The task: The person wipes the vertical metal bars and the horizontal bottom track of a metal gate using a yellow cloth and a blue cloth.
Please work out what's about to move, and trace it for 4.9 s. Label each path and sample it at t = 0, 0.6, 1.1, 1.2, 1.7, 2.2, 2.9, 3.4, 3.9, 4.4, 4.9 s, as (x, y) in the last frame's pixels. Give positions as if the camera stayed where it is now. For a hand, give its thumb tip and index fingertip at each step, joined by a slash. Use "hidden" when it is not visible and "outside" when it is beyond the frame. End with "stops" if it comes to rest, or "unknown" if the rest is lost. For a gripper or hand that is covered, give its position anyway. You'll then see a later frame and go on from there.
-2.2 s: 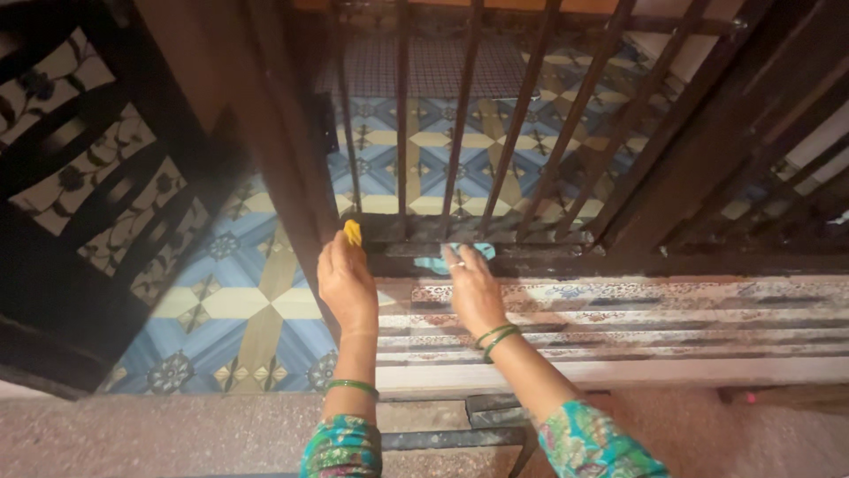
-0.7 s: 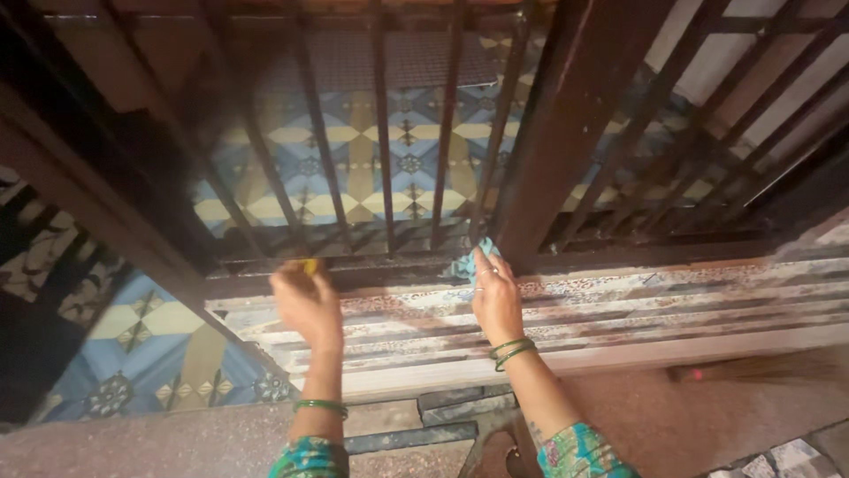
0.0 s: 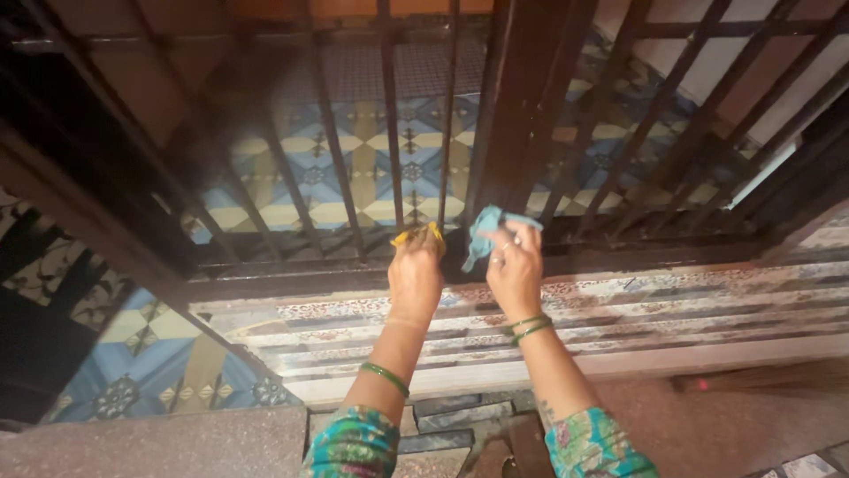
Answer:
yellow cloth: (419, 238) (414, 234) (407, 238) (407, 239) (397, 242) (394, 241) hidden hidden hidden (424, 272) (513, 246)
blue cloth: (494, 231) (558, 206) (533, 251) (536, 261) (580, 235) (590, 240) (661, 204) (638, 249) (622, 255) (655, 219) (637, 246)
left hand: (429, 247)/(433, 228) (430, 250)/(431, 245) (424, 253)/(427, 257) (424, 251)/(426, 255) (420, 247)/(421, 253) (416, 248)/(416, 255) (436, 248)/(435, 253) (446, 252)/(445, 254) (422, 245)/(418, 255) (442, 276)/(436, 281) (530, 258)/(529, 230)
right hand: (499, 251)/(483, 232) (557, 232)/(561, 206) (544, 267)/(536, 248) (552, 273)/(540, 255) (584, 253)/(580, 235) (595, 256)/(590, 236) (660, 232)/(661, 210) (649, 257)/(645, 244) (634, 270)/(625, 251) (662, 237)/(652, 214) (653, 260)/(639, 242)

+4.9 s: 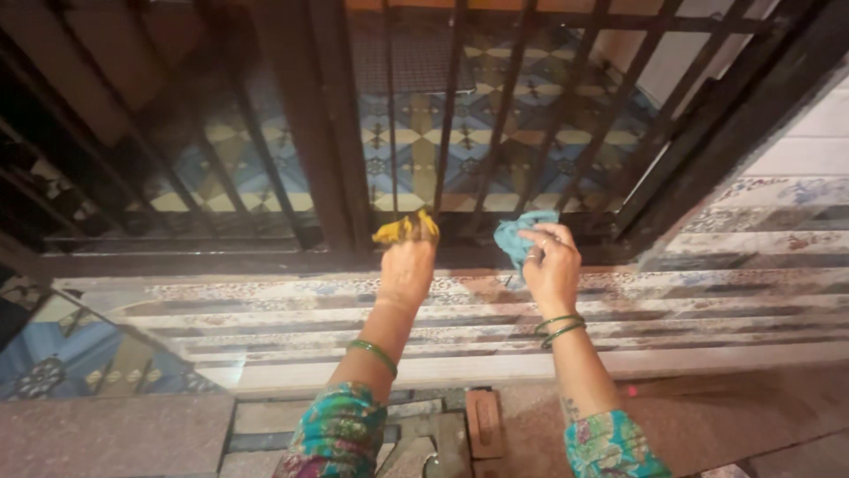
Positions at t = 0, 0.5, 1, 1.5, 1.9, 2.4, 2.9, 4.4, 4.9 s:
yellow cloth: (406, 230) (405, 231) (398, 232) (437, 234) (430, 233) (420, 237) (415, 243) (427, 235) (458, 195)
blue cloth: (523, 234) (528, 249) (547, 208) (560, 226) (576, 213) (650, 196) (615, 226) (566, 185) (540, 228)
left hand: (422, 243)/(423, 215) (419, 245)/(418, 237) (415, 248)/(414, 245) (431, 252)/(431, 238) (444, 248)/(445, 247) (450, 241)/(450, 244) (451, 239)/(451, 243) (443, 250)/(444, 250) (467, 208)/(459, 213)
right hand: (538, 247)/(524, 229) (548, 259)/(534, 240) (568, 225)/(560, 203) (587, 240)/(574, 223) (593, 232)/(582, 212) (653, 222)/(652, 200) (611, 235)/(618, 227) (546, 199)/(563, 198) (525, 236)/(540, 241)

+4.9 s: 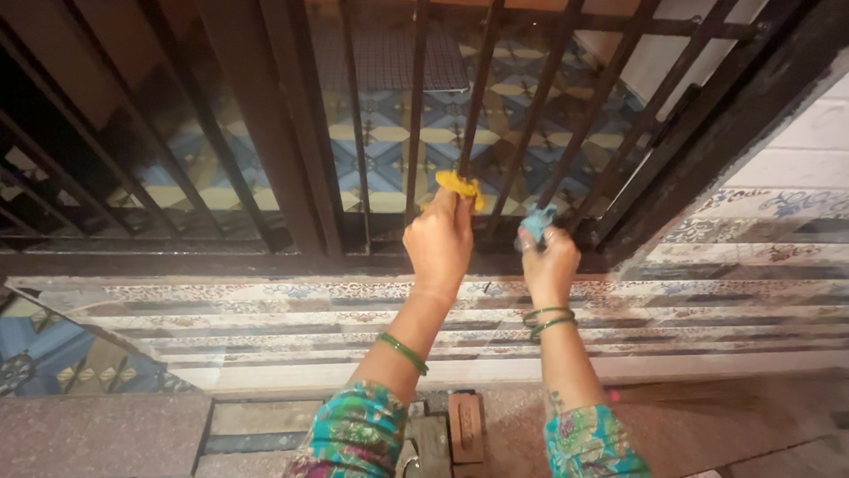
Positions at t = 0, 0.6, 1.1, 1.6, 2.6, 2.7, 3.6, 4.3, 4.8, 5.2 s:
yellow cloth: (458, 186) (456, 225) (448, 171) (445, 207) (422, 211) (427, 221) (430, 227) (399, 254) (396, 256) (390, 245)
blue cloth: (537, 222) (526, 178) (527, 220) (514, 198) (482, 235) (482, 233) hidden (564, 251) (616, 250) (611, 252)
left hand: (466, 200)/(458, 204) (464, 230)/(453, 240) (457, 184)/(448, 181) (452, 217)/(442, 227) (431, 221)/(422, 227) (431, 232)/(424, 237) (440, 246)/(440, 236) (405, 271)/(408, 246) (394, 265)/(390, 247) (393, 252)/(392, 251)
right hand: (522, 230)/(537, 235) (506, 195)/(522, 201) (512, 229)/(522, 231) (497, 215)/(514, 221) (487, 256)/(487, 243) (485, 255)/(482, 245) (462, 261)/(461, 253) (563, 259)/(566, 251) (617, 261)/(620, 250) (610, 258)/(616, 252)

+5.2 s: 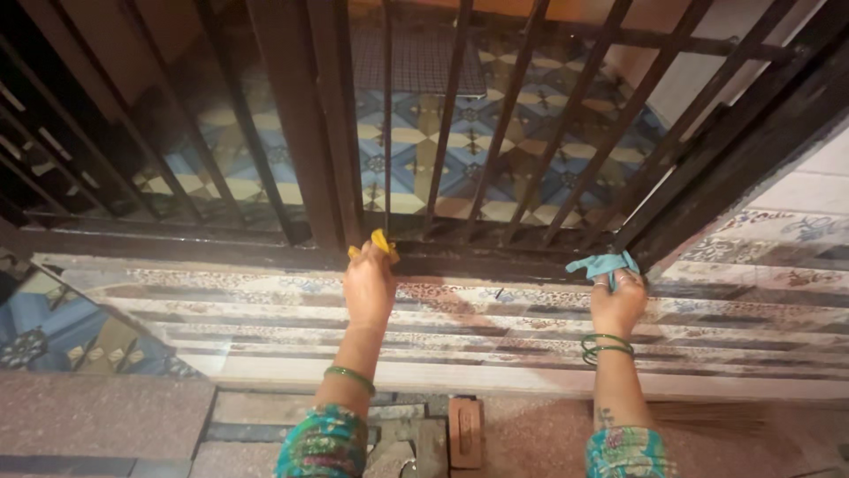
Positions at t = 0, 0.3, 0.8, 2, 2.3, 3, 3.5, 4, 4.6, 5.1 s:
yellow cloth: (379, 244) (373, 226) (380, 212) (423, 214) (416, 234) (466, 209) (452, 237) (452, 233) (447, 239) (425, 236)
blue cloth: (604, 264) (623, 240) (640, 236) (593, 239) (584, 252) (555, 224) (547, 251) (544, 201) (534, 232) (519, 240)
left hand: (383, 251)/(382, 251) (379, 236)/(376, 232) (394, 215)/(388, 227) (433, 220)/(425, 230) (428, 241)/(423, 249) (473, 217)/(466, 223) (459, 246)/(460, 238) (459, 246)/(462, 230) (451, 251)/(457, 234) (448, 246)/(450, 234)
right hand: (602, 270)/(609, 265) (625, 243)/(642, 240) (630, 240)/(633, 238) (584, 237)/(591, 237) (573, 255)/(581, 261) (547, 226)/(557, 225) (535, 255)/(548, 258) (530, 213)/(545, 209) (524, 245)/(533, 241) (513, 256)/(512, 253)

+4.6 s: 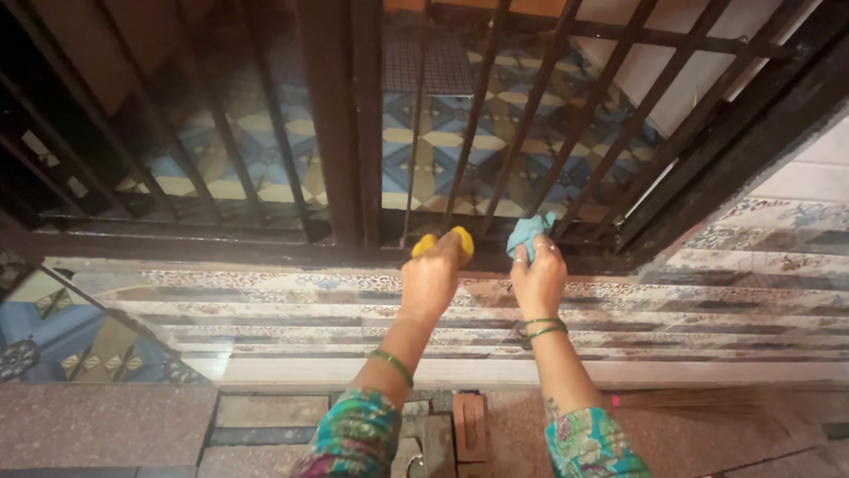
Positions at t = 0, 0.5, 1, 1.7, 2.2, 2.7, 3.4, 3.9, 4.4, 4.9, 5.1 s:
yellow cloth: (444, 242) (422, 239) (418, 237) (390, 255) (388, 262) (406, 238) (405, 231) (394, 252) (395, 183) (404, 215) (417, 229)
blue cloth: (529, 232) (515, 241) (509, 251) (469, 243) (504, 263) (588, 264) (609, 256) (652, 191) (618, 243) (634, 201) (629, 221)
left hand: (449, 253)/(454, 236) (445, 248)/(446, 237) (439, 252)/(440, 230) (411, 271)/(413, 246) (407, 268)/(409, 263) (427, 234)/(425, 240) (408, 236)/(412, 239) (397, 256)/(400, 245) (402, 184)/(385, 167) (409, 220)/(403, 212) (411, 233)/(409, 233)
right hand: (520, 246)/(529, 241) (510, 257)/(509, 254) (510, 273)/(506, 261) (457, 259)/(462, 257) (514, 266)/(510, 263) (589, 284)/(591, 257) (611, 265)/(614, 245) (650, 196)/(652, 194) (615, 245)/(619, 243) (621, 206)/(639, 203) (615, 226)/(633, 219)

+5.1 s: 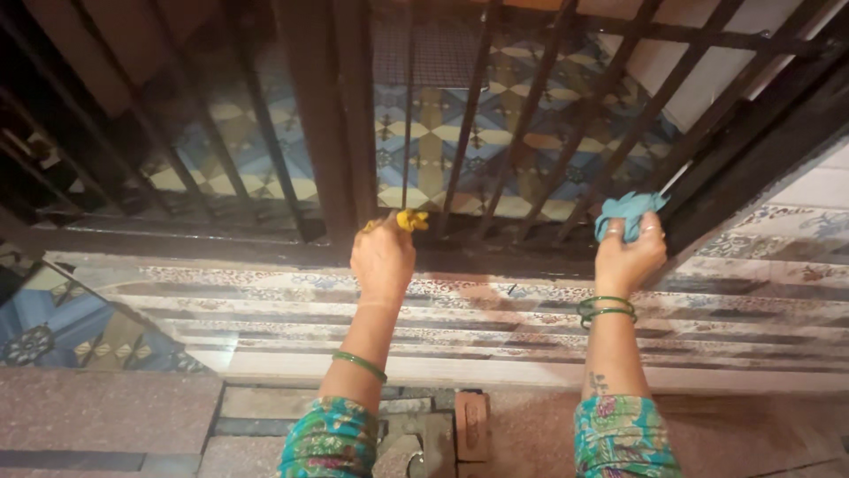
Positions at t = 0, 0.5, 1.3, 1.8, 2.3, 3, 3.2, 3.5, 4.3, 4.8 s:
yellow cloth: (407, 220) (430, 199) (442, 209) (450, 226) (452, 230) (381, 219) (314, 186) (329, 185) (349, 211) (348, 216)
blue cloth: (627, 212) (606, 212) (565, 226) (560, 204) (547, 238) (526, 229) (524, 234) (528, 236) (461, 230) (425, 246)
left hand: (401, 225)/(400, 224) (429, 212)/(421, 190) (453, 208)/(440, 216) (463, 231)/(452, 237) (465, 238)/(458, 237) (382, 233)/(371, 210) (328, 201)/(316, 183) (339, 192)/(332, 204) (352, 224)/(344, 226) (351, 228)/(344, 225)
right hand: (613, 218)/(632, 211) (596, 219)/(616, 209) (558, 232)/(571, 225) (549, 217)/(565, 204) (536, 244)/(550, 234) (518, 236)/(526, 230) (517, 242)/(526, 235) (518, 242)/(525, 238) (453, 243)/(460, 232) (422, 263)/(423, 249)

